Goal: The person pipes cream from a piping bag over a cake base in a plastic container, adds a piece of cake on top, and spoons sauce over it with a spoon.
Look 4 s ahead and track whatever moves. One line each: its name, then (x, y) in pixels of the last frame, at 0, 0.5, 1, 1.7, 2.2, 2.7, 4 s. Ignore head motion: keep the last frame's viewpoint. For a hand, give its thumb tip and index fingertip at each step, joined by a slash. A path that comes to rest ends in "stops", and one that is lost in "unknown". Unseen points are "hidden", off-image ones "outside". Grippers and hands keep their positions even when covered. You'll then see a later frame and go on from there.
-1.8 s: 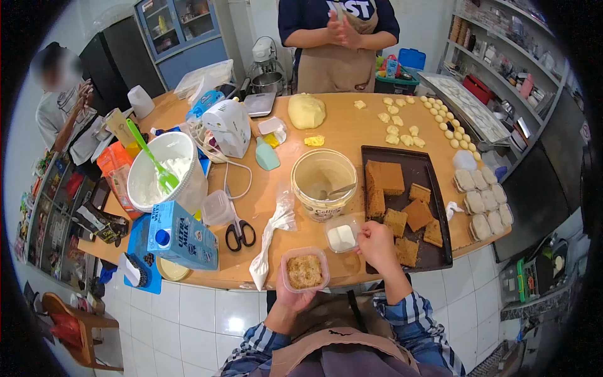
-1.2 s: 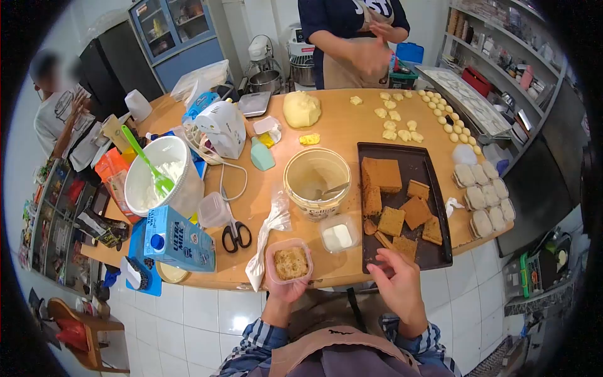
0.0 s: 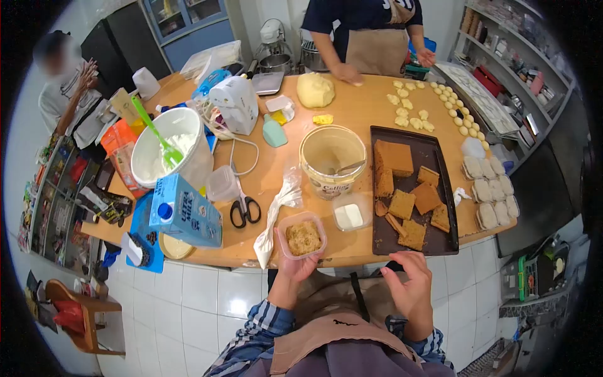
left hand: (273, 229)/(307, 217) (273, 229)/(308, 219) (276, 226)/(310, 217) (277, 225)/(312, 217) (278, 225)/(313, 217) (276, 227)/(312, 217) (266, 242)/(310, 227)
right hand: (387, 271)/(394, 257) (368, 269)/(376, 253) (377, 271)/(389, 244) (405, 254)/(420, 231) (405, 235)/(411, 215) (397, 225)/(399, 211) (315, 157)/(318, 156)

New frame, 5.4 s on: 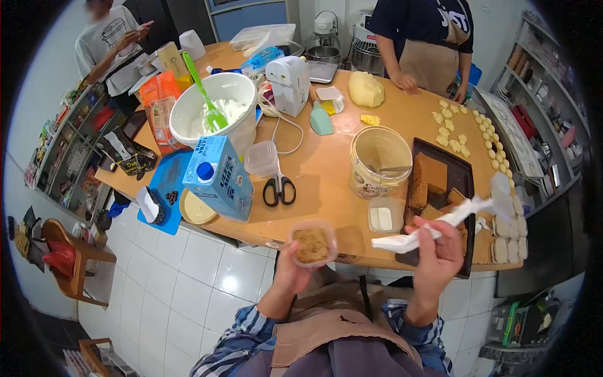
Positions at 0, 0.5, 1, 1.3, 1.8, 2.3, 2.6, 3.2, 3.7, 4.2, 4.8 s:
clear plastic container with cake base: (312, 244) (334, 212) stops
piping bag of white cream: (443, 224) (468, 253) (449, 228) (449, 246) (446, 253) (456, 272) (457, 255) (443, 252) (446, 249) (455, 268) (459, 283)
left hand: (291, 238)/(314, 227) (322, 207)/(324, 208) (405, 285)/(414, 250) (407, 291)/(417, 264) (425, 283)/(431, 272) (465, 273)/(472, 273) (456, 267)/(451, 268) (450, 252)/(453, 265) (455, 257)/(460, 263) (458, 281)/(454, 282) (450, 283)/(458, 279)
right hand: (422, 232)/(428, 221) (451, 258)/(460, 248) (416, 269)/(420, 256) (457, 259)/(449, 249) (466, 248)/(455, 235) (486, 257)/(460, 249) (487, 238)/(465, 247) (455, 273)/(451, 246) (464, 252)/(457, 249) (482, 265)/(467, 253) (459, 272)/(473, 277)

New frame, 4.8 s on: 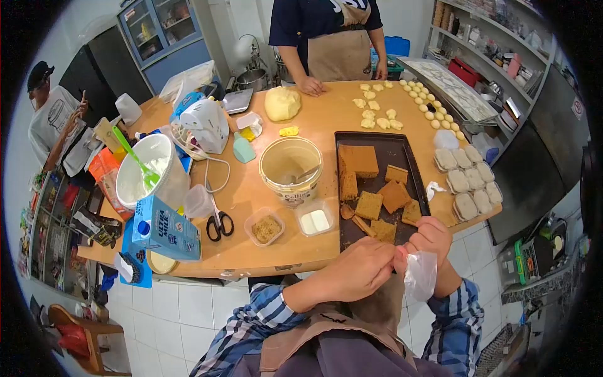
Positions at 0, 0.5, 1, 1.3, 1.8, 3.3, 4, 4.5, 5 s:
piping bag of white cream: (405, 262) (402, 254) (402, 268) (399, 251) (411, 245) (411, 276) (419, 260) (405, 228) (394, 231)
left hand: (386, 266)/(394, 261) (388, 269)/(386, 266) (402, 263)/(398, 269) (392, 253)/(391, 260) (393, 250)/(393, 260) (389, 284)/(387, 289) (398, 273)/(400, 270) (393, 245)/(395, 254) (381, 246)/(372, 263)
right hand: (391, 254)/(411, 254) (415, 234)/(425, 245) (421, 240)/(431, 252) (419, 214)/(427, 228) (437, 222)/(414, 248) (447, 237)/(435, 280) (459, 219)/(446, 259) (428, 179)/(426, 219) (426, 169)/(425, 205)

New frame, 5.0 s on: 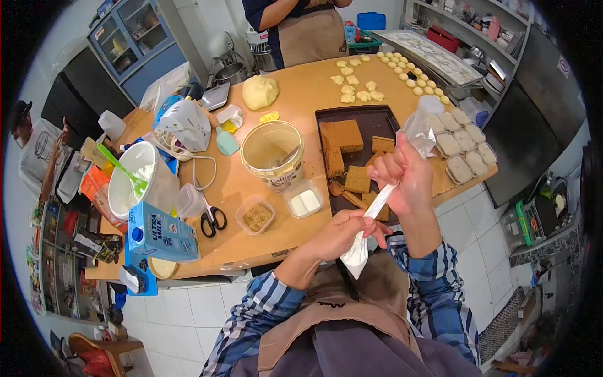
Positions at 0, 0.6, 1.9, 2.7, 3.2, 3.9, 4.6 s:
clear plastic container with cake base: (255, 216) (255, 216) (255, 216) (255, 216) (255, 216) (257, 216) (337, 247)
piping bag of white cream: (382, 200) (388, 199) (399, 205) (395, 206) (436, 209) (443, 215) (419, 214)
left hand: (371, 218)/(364, 236) (368, 218)/(377, 243) (367, 239)/(373, 253) (360, 235)/(370, 236) (270, 239)/(247, 226) (272, 225)/(231, 209) (348, 266)/(316, 222)
right hand: (406, 132)/(411, 169) (413, 137)/(417, 172) (433, 176)/(398, 182) (397, 187)/(378, 211) (448, 183)/(432, 208) (451, 192)/(435, 216) (420, 192)/(395, 216)

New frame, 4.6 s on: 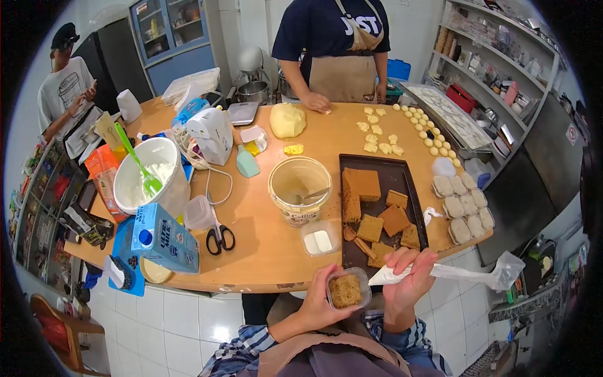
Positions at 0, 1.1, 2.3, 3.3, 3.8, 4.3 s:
piping bag of white cream: (435, 270) (419, 270) (404, 269) (396, 276) (397, 280) (392, 283)
right hand: (440, 253)/(414, 270) (429, 266)/(383, 265) (386, 255)/(372, 276) (371, 260)/(361, 285) (373, 266)/(362, 289) (358, 270)/(353, 295)

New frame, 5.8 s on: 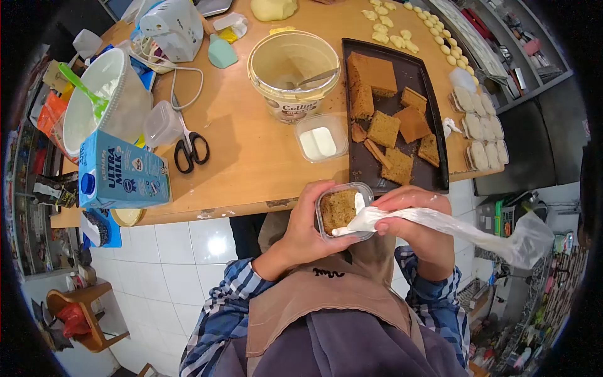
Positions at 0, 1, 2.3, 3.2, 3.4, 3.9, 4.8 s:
piping bag of white cream: (426, 219) (411, 235) (408, 242) (416, 247) (407, 248) (400, 251) (407, 248)
left hand: (353, 240)/(332, 182) (356, 239)/(334, 182) (356, 244)/(338, 183) (359, 241)/(340, 185) stops
right hand: (381, 226)/(381, 212) (358, 223)/(356, 212) (360, 221)/(359, 211) (370, 226)/(367, 218) (364, 215)/(365, 205) (370, 215)/(370, 209) (383, 217)/(387, 212)

